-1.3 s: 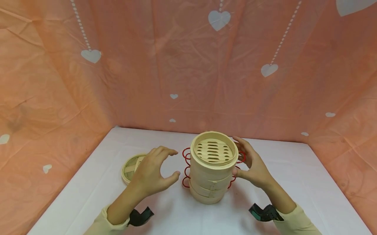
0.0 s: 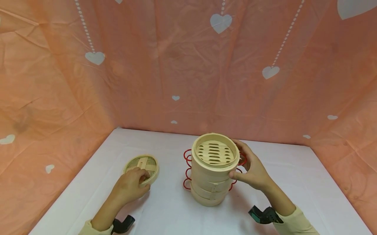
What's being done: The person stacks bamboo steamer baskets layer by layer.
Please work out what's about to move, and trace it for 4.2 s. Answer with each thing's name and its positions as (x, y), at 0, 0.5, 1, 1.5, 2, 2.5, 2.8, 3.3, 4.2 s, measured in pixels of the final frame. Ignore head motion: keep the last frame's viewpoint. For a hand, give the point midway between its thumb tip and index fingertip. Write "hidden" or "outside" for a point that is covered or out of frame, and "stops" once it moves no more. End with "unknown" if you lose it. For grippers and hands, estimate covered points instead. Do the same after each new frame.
round bamboo steamer lid: (141, 170) (141, 170) (141, 169) (140, 163) (147, 151) (161, 136) (168, 133) (176, 123) (209, 131)
left hand: (146, 182) (143, 182) (143, 182) (143, 175) (148, 163) (163, 150) (169, 147) (174, 140) (204, 152)

